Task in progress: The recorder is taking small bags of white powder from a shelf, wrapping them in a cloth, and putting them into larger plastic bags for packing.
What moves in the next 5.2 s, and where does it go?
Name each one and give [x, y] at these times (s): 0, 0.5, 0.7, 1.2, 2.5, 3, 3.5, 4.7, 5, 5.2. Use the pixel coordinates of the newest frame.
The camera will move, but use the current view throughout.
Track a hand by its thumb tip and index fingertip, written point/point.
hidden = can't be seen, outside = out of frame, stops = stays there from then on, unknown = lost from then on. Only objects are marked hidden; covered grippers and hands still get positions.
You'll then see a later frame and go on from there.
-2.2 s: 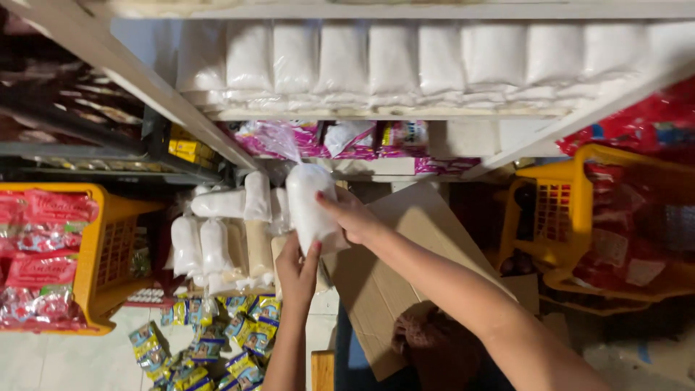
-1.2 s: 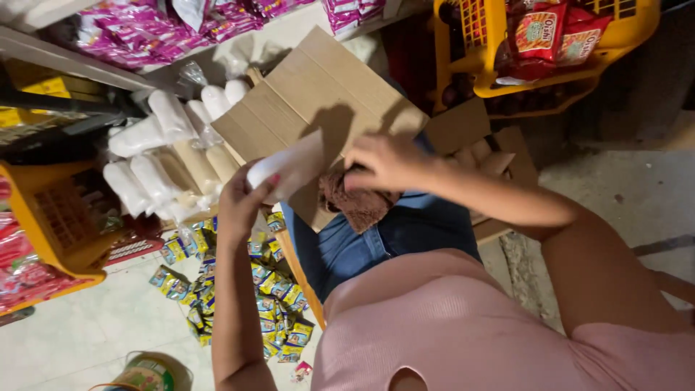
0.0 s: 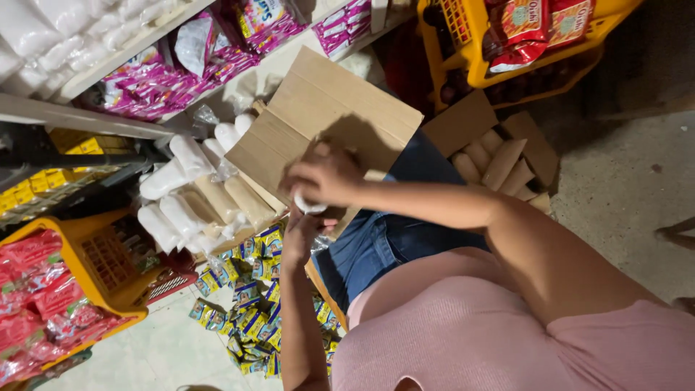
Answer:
small bag of white powder: [312, 195] [316, 182] [319, 162] [315, 175] [314, 195] [312, 165] [318, 182] [321, 179] [323, 160] [319, 178]
brown cloth: [324, 161] [326, 142] [296, 189] [349, 99] [322, 161] [349, 106] [316, 146] [320, 140] [318, 193] [322, 138]
left hand: [310, 213]/[313, 193] [311, 217]/[305, 184] [301, 207]/[312, 192] [302, 218]/[299, 187] [308, 209]/[308, 200] [302, 209]/[301, 177] [316, 223]/[309, 222] [319, 233]/[322, 231] stops
right hand: [296, 190]/[288, 178] [297, 160]/[295, 142] [288, 204]/[278, 188] [330, 93]/[338, 73] [307, 182]/[299, 162] [325, 116]/[321, 113] [295, 168]/[291, 155] [293, 150]/[293, 134] [299, 215]/[286, 201] [292, 152]/[292, 138]

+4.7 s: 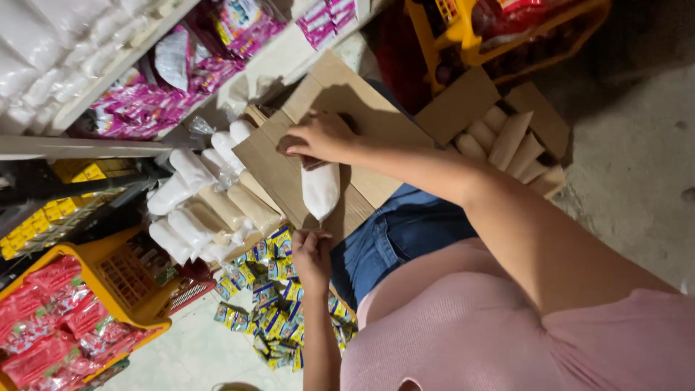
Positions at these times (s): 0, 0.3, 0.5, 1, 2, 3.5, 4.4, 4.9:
small bag of white powder: [320, 185] [320, 165] [319, 183] [321, 192] [328, 200] [343, 205] [315, 184] [346, 187]
brown cloth: [317, 144] [320, 198] [319, 142] [316, 164] [321, 152] [334, 159] [333, 164] [369, 212]
left hand: [324, 239]/[326, 236] [324, 241]/[323, 235] [321, 240]/[324, 236] [323, 242]/[325, 237] [330, 261]/[327, 256] [344, 187]/[329, 177] [314, 188]/[301, 177] [351, 191]/[317, 159]
right hand: [289, 159]/[288, 143] [301, 224]/[286, 211] [289, 161]/[288, 146] [294, 197]/[287, 185] [297, 149]/[310, 142] [304, 168]/[307, 153] [328, 161]/[326, 139] [340, 153]/[318, 173]

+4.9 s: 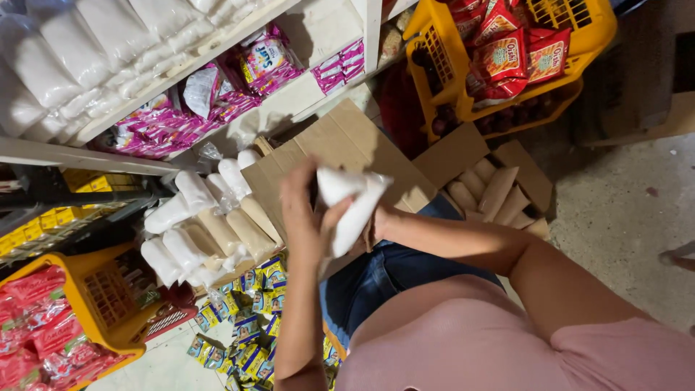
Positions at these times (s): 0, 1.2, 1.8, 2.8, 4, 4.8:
small bag of white powder: [350, 206] [290, 194] [284, 205] [314, 214] [352, 192] [368, 174]
brown cloth: [367, 234] [314, 230] [338, 200] [349, 187] [335, 144] [343, 170]
left hand: [357, 207]/[328, 176] [275, 212]/[281, 177] [248, 222]/[249, 182] [317, 237]/[294, 207] [379, 206]/[327, 173] [405, 190]/[405, 146]
right hand: [344, 176]/[322, 194] [322, 260]/[297, 246] [332, 208]/[333, 173] [351, 212]/[342, 164] [379, 135]/[314, 140] [402, 141]/[341, 134]

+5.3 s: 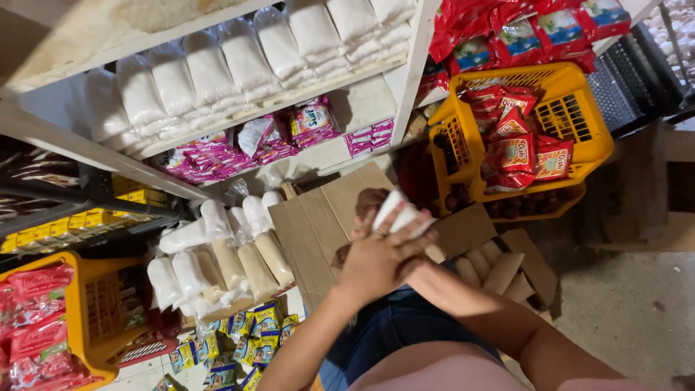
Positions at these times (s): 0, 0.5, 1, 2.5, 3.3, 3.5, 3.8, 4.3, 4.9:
small bag of white powder: [399, 218] [394, 211] [387, 224] [334, 276] [351, 245] [352, 262] [329, 270] [315, 263] [324, 244]
brown cloth: [369, 215] [376, 198] [393, 233] [344, 248] [365, 234] [375, 253] [356, 254] [363, 215] [330, 295]
left hand: [422, 264]/[431, 234] [404, 250]/[391, 206] [384, 274]/[375, 222] [326, 280]/[337, 274] [306, 272]/[341, 258] [282, 269]/[301, 247] [290, 261]/[331, 243] [266, 263]/[312, 227] [271, 257]/[310, 219]
right hand: [417, 193]/[375, 189] [406, 195]/[373, 195] [398, 209]/[372, 208] [329, 270]/[314, 250] [362, 243]/[360, 224] [370, 230]/[349, 241] [350, 242]/[332, 243] [375, 204]/[367, 185] [321, 300]/[298, 292]

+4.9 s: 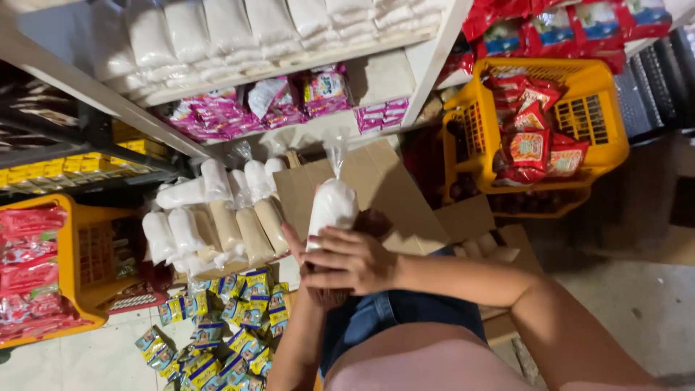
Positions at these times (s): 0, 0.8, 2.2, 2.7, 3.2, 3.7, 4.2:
small bag of white powder: [331, 219] [332, 225] [386, 241] [385, 226] [382, 225] [376, 230] [367, 207]
brown cloth: [337, 272] [341, 275] [414, 265] stops
left hand: [276, 227]/[319, 193] [278, 234]/[318, 197] [391, 254]/[373, 202] [402, 261]/[372, 221] [391, 262]/[378, 231] [379, 263]/[374, 235] [370, 233]/[367, 217]
right hand: [326, 275]/[305, 266] [326, 285]/[308, 280] [404, 191]/[365, 195] [389, 209]/[380, 186] [381, 191]/[372, 188] [403, 169]/[384, 165] [375, 185]/[365, 176]

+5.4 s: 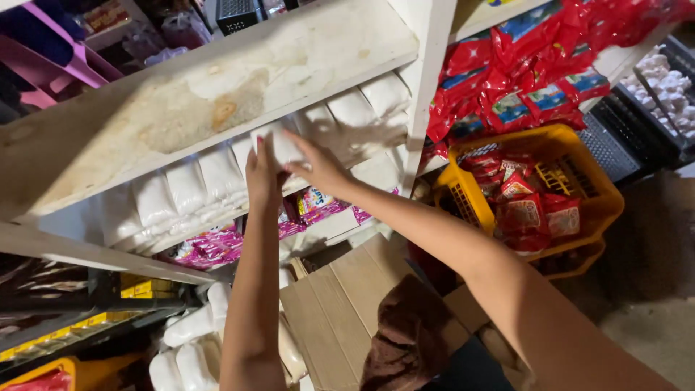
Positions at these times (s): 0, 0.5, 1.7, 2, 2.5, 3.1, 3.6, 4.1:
small bag of white powder: [278, 149] [293, 138] [297, 142] [283, 142] [283, 142] [283, 142] hidden hidden
brown cloth: [406, 337] [406, 337] [406, 337] [406, 337] [403, 355] [365, 368] [265, 388] [248, 359]
flat cardboard sheet: [358, 320] [358, 320] [358, 320] [358, 320] [357, 317] [348, 331] [340, 339] [324, 326]
left hand: [259, 138]/[270, 134] [272, 123]/[272, 133] [295, 133]/[279, 116] [333, 256]/[309, 224] [323, 368]/[285, 356] [316, 387]/[305, 382] outside [236, 386]/[243, 386]
right hand: [285, 168]/[283, 129] [306, 156]/[288, 121] [321, 164]/[303, 112] [385, 303]/[367, 264] [419, 389]/[396, 328] [387, 352]/[374, 339] outside/[287, 376] [324, 390]/[297, 370]

